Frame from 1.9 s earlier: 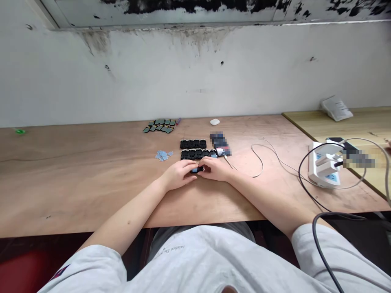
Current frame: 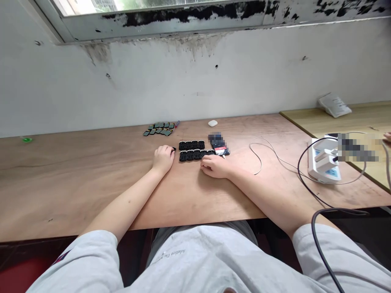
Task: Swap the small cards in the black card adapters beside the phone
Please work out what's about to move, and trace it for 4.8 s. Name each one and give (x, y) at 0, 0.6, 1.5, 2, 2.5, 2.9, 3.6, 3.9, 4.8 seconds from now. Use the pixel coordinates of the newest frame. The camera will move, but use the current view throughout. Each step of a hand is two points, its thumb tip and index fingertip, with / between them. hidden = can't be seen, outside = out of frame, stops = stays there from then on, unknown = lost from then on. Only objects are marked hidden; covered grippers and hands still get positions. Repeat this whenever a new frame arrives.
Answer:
black card adapter: (173, 150) (180, 145) stops
black card adapter: (211, 152) (210, 154) (204, 173) (192, 168) (166, 150) (177, 156) (183, 156) stops
black card adapter: (202, 145) (202, 145) (202, 145) (202, 145) (202, 145) (202, 145) (204, 143) (206, 143) (214, 172)
left hand: (173, 152)/(174, 151) (177, 153)/(182, 149) (195, 175)/(198, 172) (194, 170)/(195, 167) (161, 146)/(164, 150) (178, 160)/(179, 159) (178, 159)/(182, 155) (165, 154)/(167, 151) (168, 157)/(170, 155)
right hand: (203, 167)/(202, 169) (208, 154)/(209, 155) (200, 168)/(205, 173) (199, 170)/(196, 172) (201, 168)/(198, 170) (201, 168)/(198, 170) (202, 155)/(204, 148) (202, 156)/(205, 150) (205, 157)/(211, 163)

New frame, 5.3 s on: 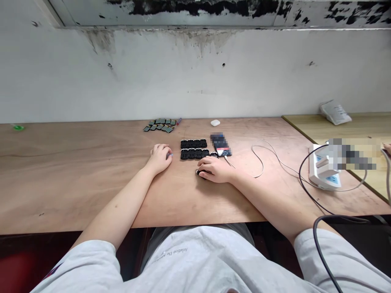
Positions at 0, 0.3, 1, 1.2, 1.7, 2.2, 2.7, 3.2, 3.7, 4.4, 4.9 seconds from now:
black card adapter: (200, 172) (200, 176) (197, 171) (197, 172) (200, 171) (199, 170) (200, 169) (195, 160) (175, 142) (182, 142) (184, 143)
small blue card: hidden (171, 151) (194, 171) (195, 172) hidden hidden hidden (192, 162) (188, 153) (183, 144) (183, 144)
left hand: (170, 156)/(171, 155) (172, 152)/(174, 149) (193, 168)/(191, 171) (193, 169)/(195, 169) (196, 175)/(201, 173) (195, 173)/(199, 171) (195, 172)/(199, 172) (192, 167)/(192, 169) (177, 146)/(175, 146) (177, 150)/(184, 144) (172, 149)/(173, 141)
right hand: (200, 174)/(199, 174) (207, 173)/(197, 175) (199, 174)/(199, 173) (199, 175)/(199, 173) (199, 176)/(200, 170) (201, 174)/(200, 170) (200, 174)/(200, 169) (202, 170)/(197, 164) (204, 167)/(198, 164) (204, 166)/(199, 165) (204, 163)/(201, 162)

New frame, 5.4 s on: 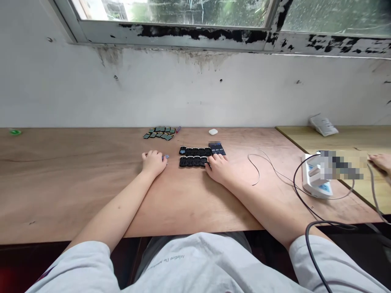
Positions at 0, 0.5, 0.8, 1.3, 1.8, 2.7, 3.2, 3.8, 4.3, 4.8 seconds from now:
black card adapter: (210, 161) (210, 163) (207, 166) (201, 172) (194, 179) (195, 177) (195, 177) (197, 176) (192, 161) (177, 159)
small blue card: hidden hidden (170, 158) (171, 156) (178, 163) (194, 177) hidden hidden (189, 164) (176, 161)
left hand: (164, 157)/(163, 159) (169, 158)/(166, 160) (169, 159)/(167, 160) (168, 159)/(169, 155) (189, 170)/(187, 170) (195, 173)/(195, 173) (193, 183)/(198, 180) (193, 179)/(198, 179) (187, 167)/(189, 164) (177, 163)/(174, 162)
right hand: (207, 164)/(210, 164) (204, 166)/(213, 171) (205, 166)/(211, 169) (202, 171)/(209, 176) (201, 179)/(196, 180) (200, 180)/(199, 180) (201, 180)/(200, 179) (199, 180)/(199, 179) (203, 173)/(198, 169) (203, 168)/(201, 165)

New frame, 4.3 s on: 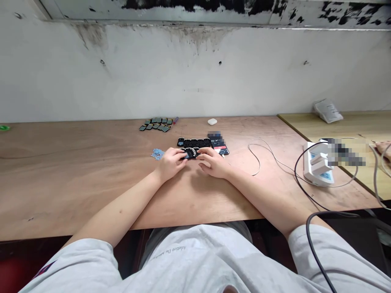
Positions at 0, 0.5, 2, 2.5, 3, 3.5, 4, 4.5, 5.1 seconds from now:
black card adapter: (190, 153) (174, 151) (182, 152) stops
black card adapter: (207, 142) (207, 142) hidden hidden (195, 171) (197, 174) (195, 170) (196, 171) (198, 169)
small blue card: (186, 155) (173, 153) (182, 154) stops
small blue card: hidden hidden hidden hidden (169, 147) (184, 158) (191, 164) (194, 171) (197, 170)
left hand: (185, 159)/(188, 156) (175, 155)/(172, 154) (157, 149)/(155, 148) (152, 149)/(153, 149) (166, 147)/(169, 146) (183, 159)/(187, 156) (189, 164)/(189, 164) (192, 167)/(195, 167) (193, 173)/(198, 169)
right hand: (201, 164)/(196, 161) (201, 159)/(200, 156) (203, 155)/(208, 156) (202, 159)/(211, 164) (196, 175)/(195, 174) (200, 173)/(199, 174) (198, 174)/(197, 172) (198, 175)/(197, 172) (197, 175)/(198, 169)

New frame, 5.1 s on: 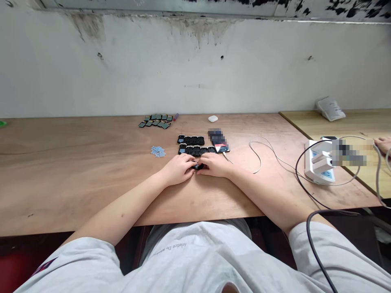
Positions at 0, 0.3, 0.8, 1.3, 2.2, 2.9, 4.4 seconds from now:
black card adapter: (198, 166) (198, 167) (200, 167) (201, 166) (200, 165) (196, 167) (170, 142)
small blue card: (197, 167) hidden hidden hidden (197, 164) hidden (168, 144)
left hand: (194, 170)/(198, 166) (193, 170)/(198, 166) (193, 169)/(199, 168) (194, 170)/(199, 169) (194, 169)/(199, 169) (195, 172)/(198, 167) (170, 145)/(167, 146)
right hand: (197, 173)/(198, 166) (198, 173)/(198, 167) (198, 171)/(199, 167) (200, 170)/(200, 168) (199, 169)/(200, 168) (198, 169)/(199, 168) (204, 156)/(202, 159)

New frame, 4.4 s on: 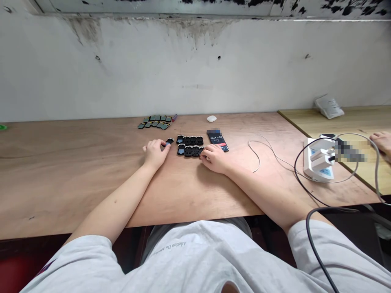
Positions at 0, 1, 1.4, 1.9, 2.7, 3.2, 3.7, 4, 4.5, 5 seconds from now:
black card adapter: hidden (208, 152) (208, 152) (210, 151) (210, 154) (206, 169) (200, 169) (193, 171) stops
small blue card: hidden hidden hidden hidden hidden hidden (161, 144) (182, 151) (186, 159) (187, 160)
left hand: (169, 145)/(166, 147) (164, 149)/(167, 147) (165, 149)/(164, 148) (158, 150)/(159, 148) (157, 150)/(160, 148) (158, 150)/(160, 148) (159, 144)/(161, 142) (182, 154)/(179, 153) (185, 159)/(189, 159) (188, 160)/(189, 161)
right hand: (202, 156)/(201, 159) (204, 152)/(206, 152) (204, 152)/(207, 154) (216, 150)/(212, 149) (212, 152)/(209, 151) (205, 163)/(200, 162) (206, 165)/(198, 167) (199, 171)/(197, 170) stops

